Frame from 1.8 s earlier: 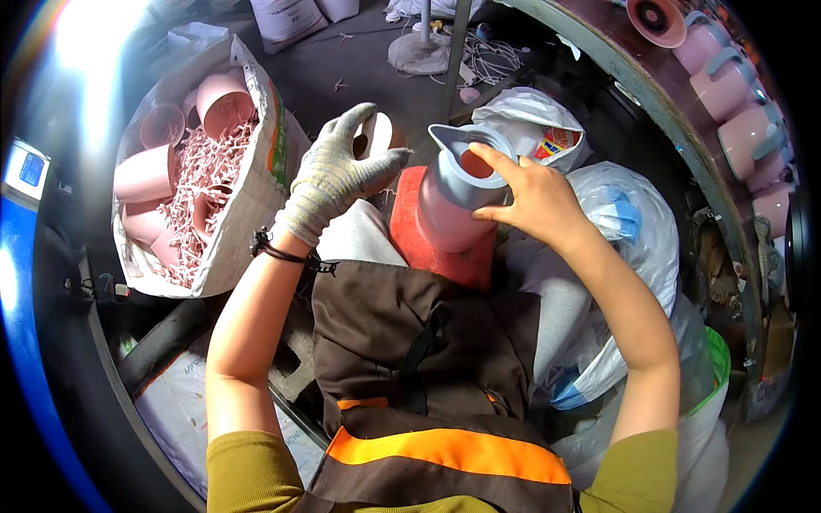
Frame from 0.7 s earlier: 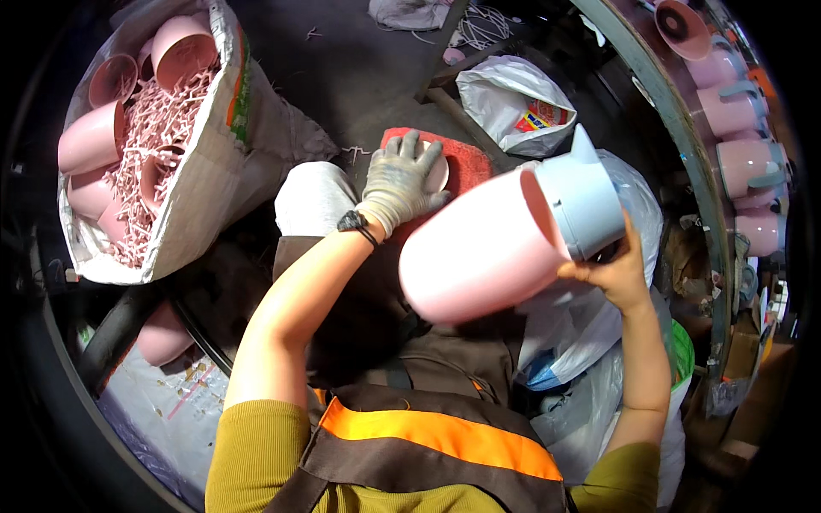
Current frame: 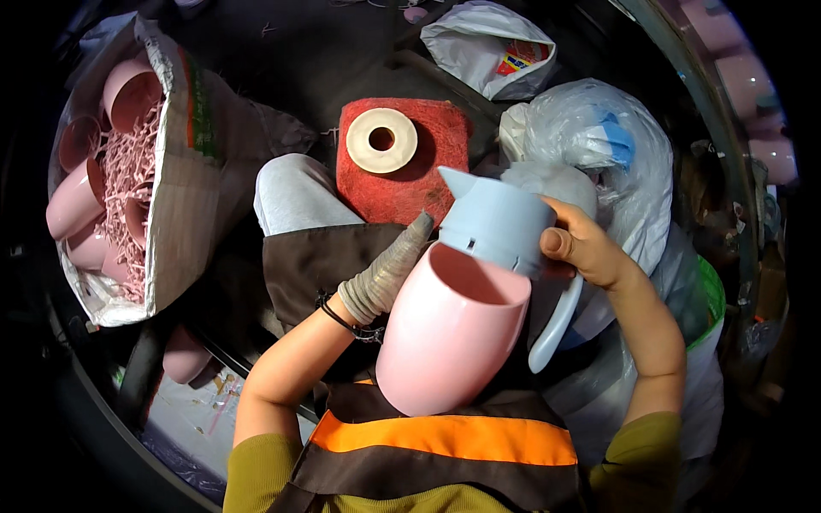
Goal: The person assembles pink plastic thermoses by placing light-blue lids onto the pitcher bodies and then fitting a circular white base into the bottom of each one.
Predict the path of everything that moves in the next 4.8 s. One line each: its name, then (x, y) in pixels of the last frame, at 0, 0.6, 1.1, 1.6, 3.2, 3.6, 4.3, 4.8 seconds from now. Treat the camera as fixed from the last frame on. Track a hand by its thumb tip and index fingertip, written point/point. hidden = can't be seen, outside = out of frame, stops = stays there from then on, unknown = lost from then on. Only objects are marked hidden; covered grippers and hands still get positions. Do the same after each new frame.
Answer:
pink thermos body: (449, 331) (453, 328) (456, 338) (452, 353) (445, 355) (443, 355) (472, 271) (394, 174)
light-blue spouted lid with handle: (498, 224) (494, 222) (492, 242) (488, 254) (492, 274) (488, 267) (562, 188) (439, 118)
round cream spool-shaped block: (381, 140) (381, 140) (381, 140) (381, 140) (381, 140) (381, 140) (401, 135) (291, 45)
left hand: (428, 208)/(471, 219) (433, 203)/(476, 220) (423, 228)/(473, 237) (449, 271)/(474, 240) (455, 201)/(487, 224) (457, 208)/(483, 211) (421, 159)/(405, 101) (350, 62)/(309, 6)
right hand: (543, 244)/(505, 221) (529, 235)/(502, 216) (518, 280)/(494, 223) (511, 297)/(491, 236) (520, 329)/(497, 252) (512, 327)/(491, 236) (570, 266)/(563, 154) (461, 179)/(443, 80)

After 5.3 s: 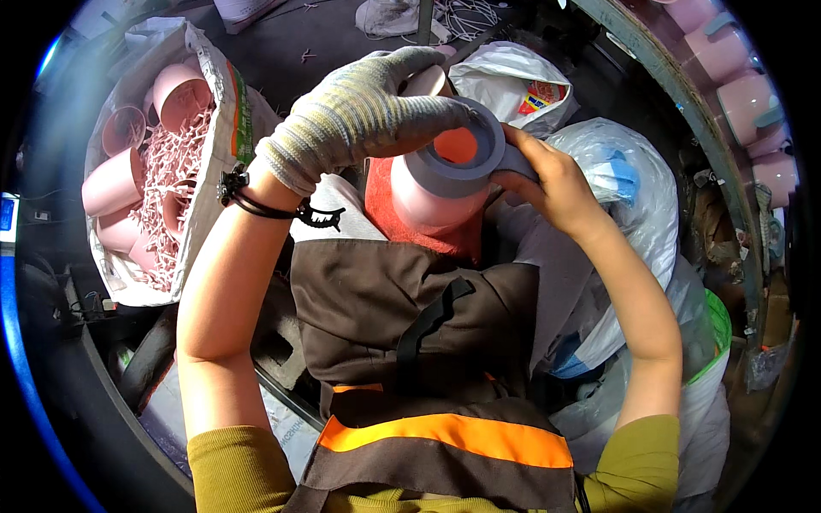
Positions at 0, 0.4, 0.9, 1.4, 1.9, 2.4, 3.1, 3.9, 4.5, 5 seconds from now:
pink thermos body: (436, 203) (436, 196) (428, 199) (431, 198) (434, 197) (432, 198) (424, 191) (459, 319) (456, 326) (452, 343)
light-blue spouted lid with handle: (459, 147) (455, 141) (452, 142) (454, 137) (456, 140) (458, 143) (475, 158) (483, 230) (476, 243) (472, 257)
round cream spool-shaped block: (426, 85) (375, 113) (381, 141) (388, 143) (384, 149) (386, 148) (389, 147) stops
left hand: (448, 118)/(439, 70) (363, 72)/(390, 75) (376, 104)/(396, 94) (392, 149)/(399, 115) (398, 144)/(412, 117) (389, 113)/(403, 107) (425, 154)/(431, 123) (432, 207)/(477, 224) (440, 229)/(470, 233) (468, 283)/(467, 255)
right hand: (496, 180)/(500, 124) (497, 171)/(503, 125) (510, 171)/(510, 125) (510, 164)/(507, 118) (514, 160)/(507, 114) (512, 165)/(508, 122) (520, 194)/(524, 147) (532, 232)/(519, 237) (521, 246)/(513, 241) (510, 276)/(503, 258)

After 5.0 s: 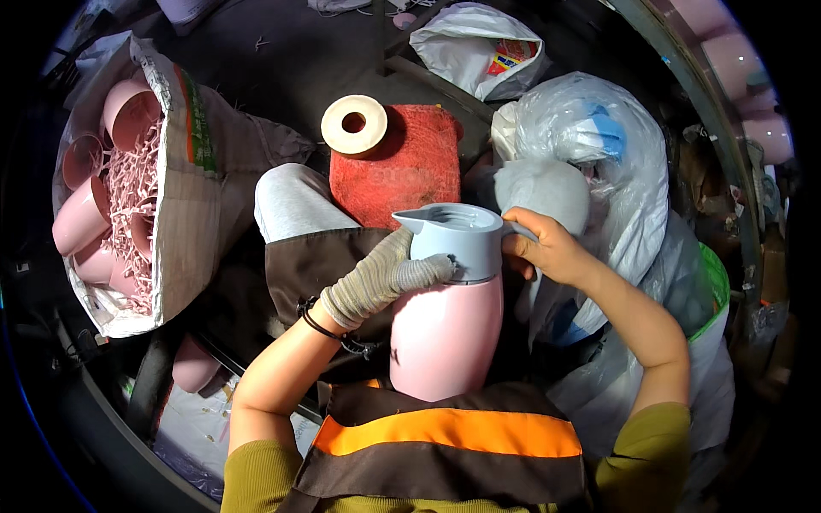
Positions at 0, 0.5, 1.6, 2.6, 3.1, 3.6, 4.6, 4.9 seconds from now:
pink thermos body: (445, 336) (488, 350) (492, 378) (368, 185) (438, 220) (454, 223) hidden hidden
light-blue spouted lid with handle: (455, 241) (493, 251) (522, 285) (402, 127) (442, 139) (431, 132) hidden hidden
round cream spool-shaped block: (354, 124) (354, 124) (354, 124) (258, 83) (347, 37) (470, 6) (397, 146) (397, 146)
left hand: (455, 269)/(450, 235) (480, 284)/(478, 251) (413, 197)/(412, 177) (275, 70)/(251, 37) (491, 101)/outside (475, 82)/(471, 9) (240, 237)/(231, 221) (209, 359)/(186, 356)
right hand: (499, 253)/(490, 232) (486, 304)/(462, 209) (513, 337)/(483, 213) (444, 186)/(417, 58) (555, 158)/(575, 83) (484, 144)/(483, 104) unknown

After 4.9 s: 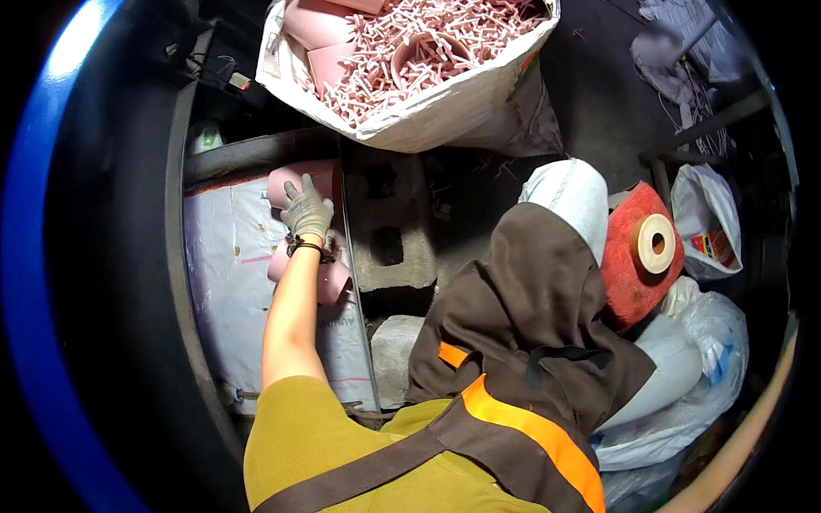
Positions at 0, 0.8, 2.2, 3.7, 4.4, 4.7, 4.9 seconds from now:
pink thermos body: (303, 186) (564, 247) (651, 431) (669, 418) (664, 395) (648, 387) (645, 372)
light-blue spouted lid with handle: hidden hidden hidden (651, 386) (659, 305) (708, 328) (682, 342)
left hand: (326, 198)/(308, 175) (372, 195)/(382, 136) (617, 385)/(632, 386) (655, 354)/(651, 359) (650, 352)/(660, 344) (632, 332)/(649, 331) (624, 308)/(642, 307)

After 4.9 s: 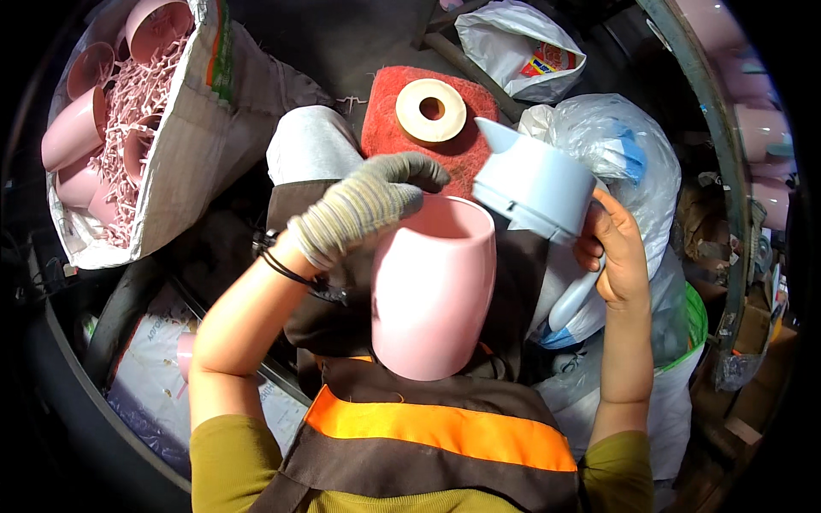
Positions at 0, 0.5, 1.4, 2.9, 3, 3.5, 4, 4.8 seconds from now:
round cream spool-shaped block: (431, 110) (431, 110) (431, 110) (431, 110) (431, 110) (430, 98) (362, 9) outside
pink thermos body: (432, 289) (439, 290) (453, 311) (454, 329) (454, 321) (483, 303) (447, 132) (457, 141)
light-blue spouted lid with handle: (534, 182) (556, 196) (480, 207) (499, 234) (500, 234) (549, 219) (494, 81) (468, 78)
left hand: (418, 210)/(447, 190) (439, 207)/(441, 208) (447, 190)/(479, 201) (498, 259)/(497, 220) (475, 175)/(473, 156) (450, 121)/(432, 67) (414, 36)/outside (669, 45)/outside
right hand: (596, 210)/(577, 189) (595, 225)/(579, 216) (529, 205)/(521, 205) (519, 303)/(497, 215) (522, 303)/(501, 217) (561, 290)/(556, 204) (501, 146)/(520, 41) (535, 148)/(553, 121)

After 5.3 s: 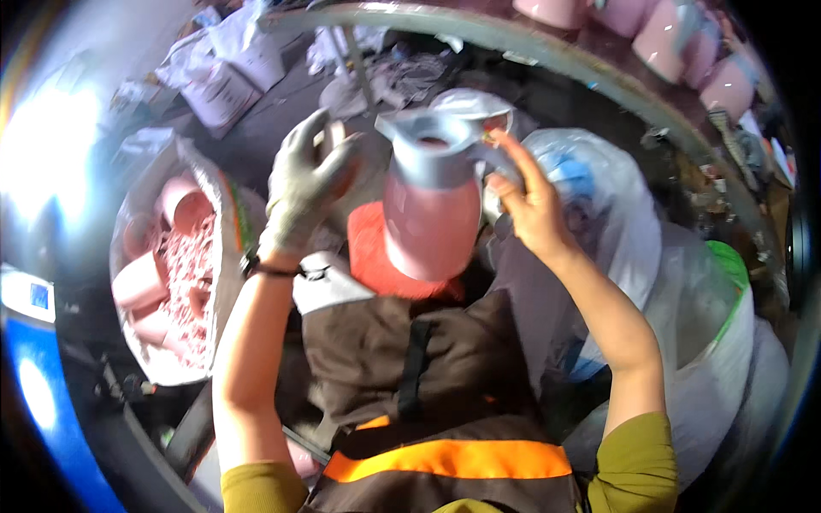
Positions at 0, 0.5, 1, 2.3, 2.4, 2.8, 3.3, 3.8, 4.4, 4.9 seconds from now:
round cream spool-shaped block: (339, 156) (386, 244) stops
pink thermos body: (430, 224) outside hidden hidden hidden hidden hidden hidden hidden hidden
pink thermos body: (299, 458) (299, 458) (296, 457) (251, 402) (265, 405) (291, 340) (244, 409) (440, 361) (492, 366) (468, 361)
pink zigzag plastic sprue: hidden hidden hidden (271, 385) (242, 405) (301, 327) hidden hidden hidden hidden
left hand: (369, 158)/(346, 124) (337, 290)/(319, 267) (261, 450)/(267, 466) (239, 374)/(243, 365) (255, 369)/(259, 362) (315, 368)/(297, 361) (204, 378)/(206, 386) (402, 312)/(409, 298) (434, 309)/(441, 301) (437, 300)/(452, 290)
right hand: (498, 173)/(503, 135) outside unknown

